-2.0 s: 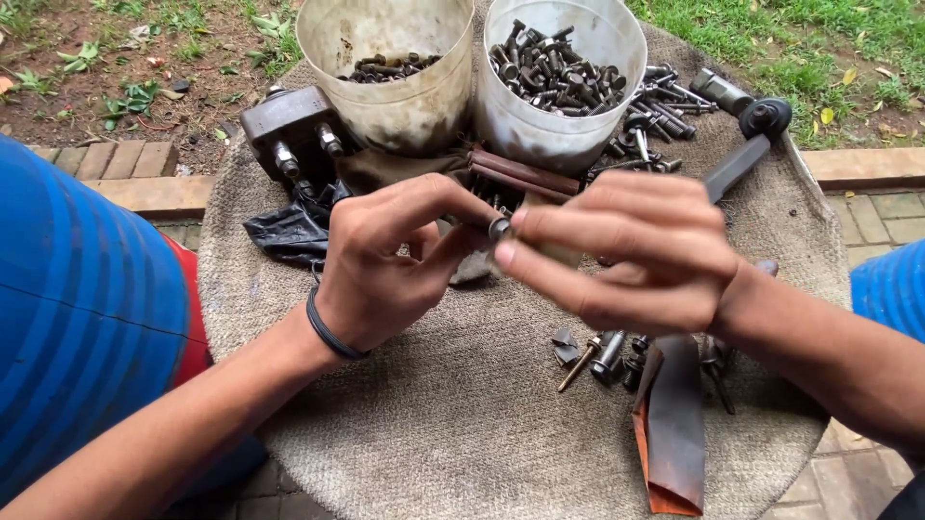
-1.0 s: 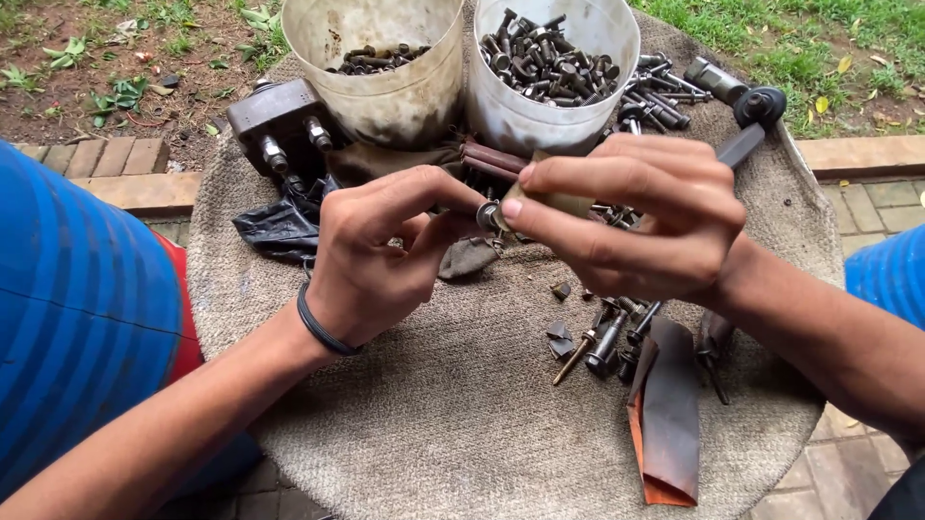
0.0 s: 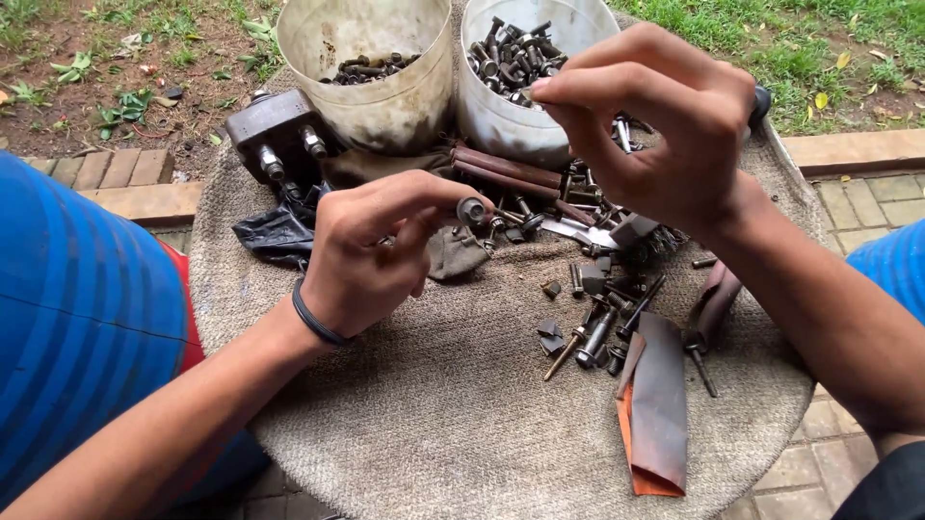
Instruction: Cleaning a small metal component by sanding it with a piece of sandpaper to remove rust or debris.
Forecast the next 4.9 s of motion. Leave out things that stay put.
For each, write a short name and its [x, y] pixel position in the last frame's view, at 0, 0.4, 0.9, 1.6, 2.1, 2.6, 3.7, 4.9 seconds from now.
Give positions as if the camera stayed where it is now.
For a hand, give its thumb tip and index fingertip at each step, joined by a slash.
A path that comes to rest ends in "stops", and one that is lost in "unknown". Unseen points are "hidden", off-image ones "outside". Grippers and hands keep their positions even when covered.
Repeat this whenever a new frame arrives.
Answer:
small folded beige sandpaper: [568, 116] [593, 56] [605, 53] [583, 77] [575, 80] [573, 85] [502, 207] [503, 236]
small steel bolt: [470, 211] [473, 182] hidden hidden hidden hidden hidden hidden
steel flange-head bolt: [596, 337] [596, 337] [596, 337] hidden hidden [580, 281] [454, 266] [453, 284]
left hand: [439, 206]/[477, 200] [466, 191]/[462, 180] [524, 273]/[531, 274] [589, 356]/[603, 346] [618, 345]/[625, 338] [573, 281]/[580, 257] [456, 280]/[451, 262] [447, 292]/[462, 275]
right hand: [553, 84]/[539, 99] [568, 54]/[577, 28] [579, 62]/[584, 29] [562, 75]/[559, 56] [560, 84]/[553, 61] [558, 87]/[552, 68] [494, 226]/[472, 234] [488, 252]/[464, 254]

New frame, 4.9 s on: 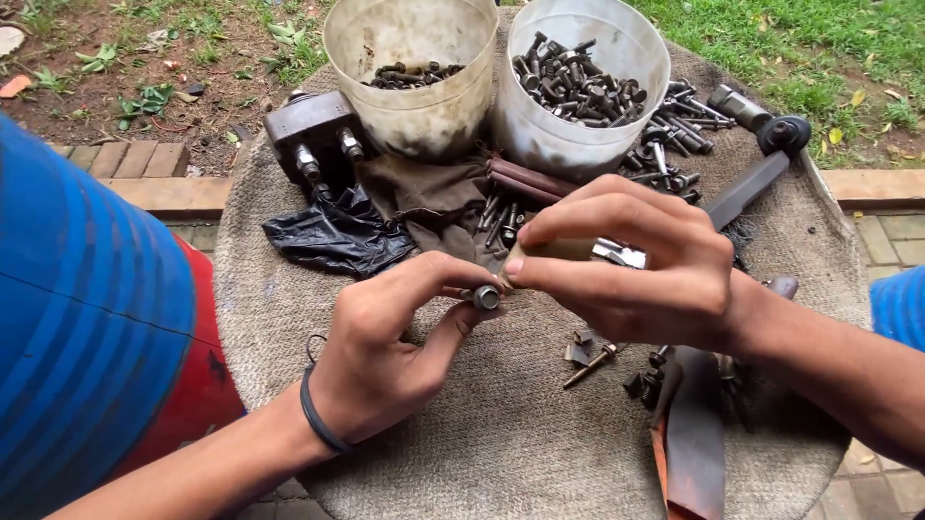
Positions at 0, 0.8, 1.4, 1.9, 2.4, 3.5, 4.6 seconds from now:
small folded beige sandpaper: [549, 253] [540, 293] [542, 298] [538, 337] [547, 324] [564, 307] [557, 336]
steel flange-head bolt: [484, 298] [488, 306] [490, 310] [495, 315] [493, 318] [504, 323] [504, 322]
left hand: [479, 305]/[497, 289] [483, 303]/[498, 291] [497, 314]/[498, 301] [493, 318]/[501, 308] [490, 322]/[505, 310] [502, 328]/[508, 312] [496, 321]/[514, 313]
right hand: [532, 268]/[507, 268] [528, 317]/[499, 294] [545, 315]/[501, 303] [533, 360]/[505, 338] [532, 352]/[509, 325] [557, 337]/[525, 313] [533, 360]/[518, 341]

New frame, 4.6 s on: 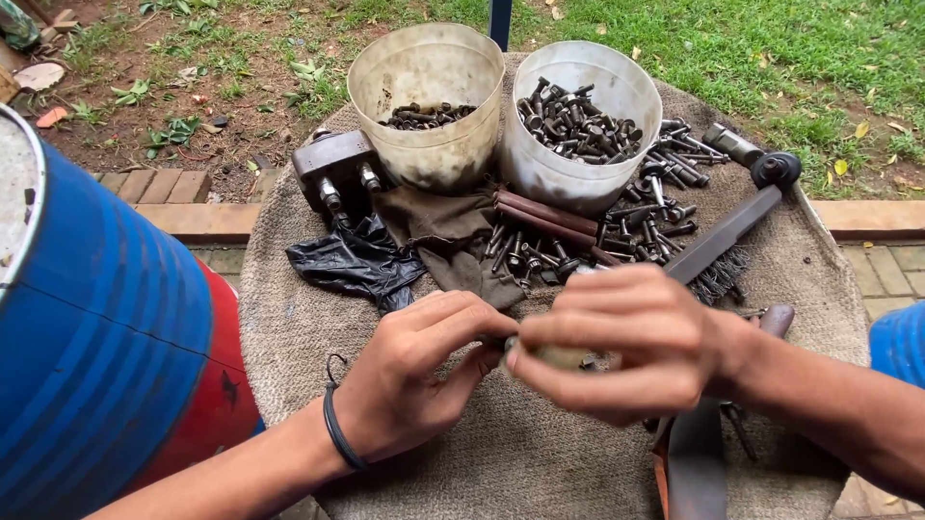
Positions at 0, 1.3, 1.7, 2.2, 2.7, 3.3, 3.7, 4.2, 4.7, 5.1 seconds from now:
small folded beige sandpaper: [556, 357] [560, 315] [555, 361] [563, 332] [563, 336] [564, 329] [585, 306] [553, 274] [550, 277] [549, 265]
steel flange-head bolt: [507, 344] [508, 339] [510, 351] [512, 332] [513, 333] [515, 334] [514, 319] stops
left hand: [500, 343]/[517, 336] [504, 342]/[511, 333] [513, 356]/[513, 342] [516, 356]/[510, 332] [515, 362]/[511, 335] [521, 364]/[514, 338] [515, 353]/[518, 323] [506, 342]/[511, 325] stops
right hand: [533, 379]/[520, 362] [549, 342]/[522, 319] [534, 384]/[524, 367] [555, 357]/[526, 337] [540, 360]/[529, 342] [560, 351]/[528, 334] [564, 332]/[537, 312] [545, 285]/[540, 268] [535, 293]/[541, 265] [546, 284]/[523, 293]

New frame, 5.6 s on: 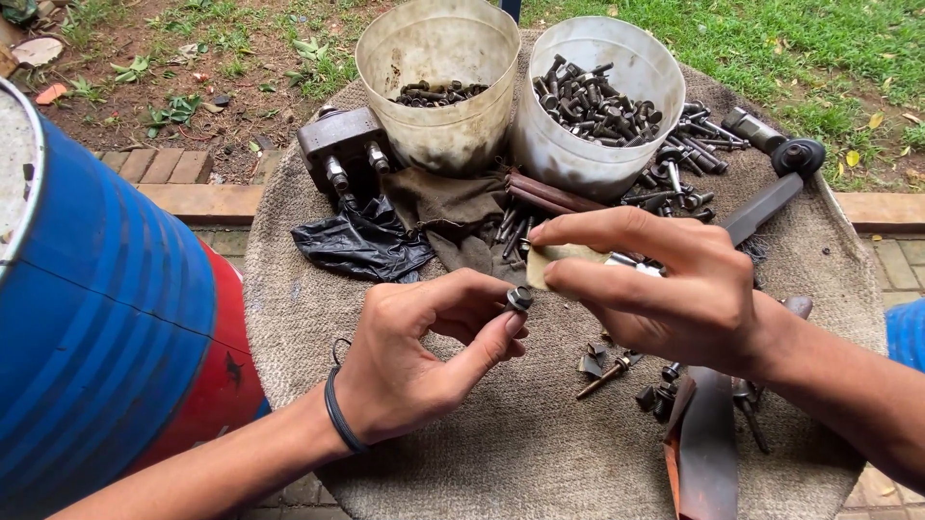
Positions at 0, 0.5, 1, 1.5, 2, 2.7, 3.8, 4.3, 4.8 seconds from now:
small folded beige sandpaper: [561, 263] [556, 303] [547, 304] [552, 300] [547, 315] [550, 319] [548, 316] [557, 296] [554, 315]
right hand: [575, 267]/[548, 276] [551, 316]/[533, 309] [550, 328]/[518, 316] [541, 315]/[525, 306] [564, 338]/[521, 319] [576, 359]/[526, 327] [568, 341]/[521, 317] [590, 321]/[529, 303] [566, 333]/[529, 317]

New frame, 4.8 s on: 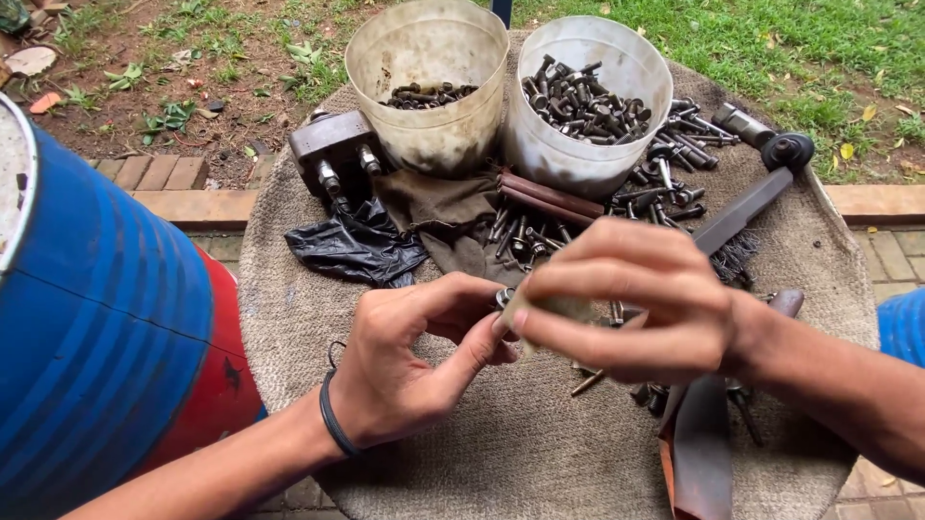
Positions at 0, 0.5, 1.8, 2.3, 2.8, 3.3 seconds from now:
small folded beige sandpaper: [543, 313] [538, 327] [557, 289] [550, 314] [554, 297] [556, 313]
steel flange-head bolt: [503, 298] [508, 301] [513, 307] [508, 311] [511, 309] [507, 316]
right hand: [555, 331]/[519, 316] [545, 359]/[516, 344] [584, 312]/[527, 295] [566, 345]/[517, 316] [582, 328]/[523, 308] [555, 335]/[519, 320]

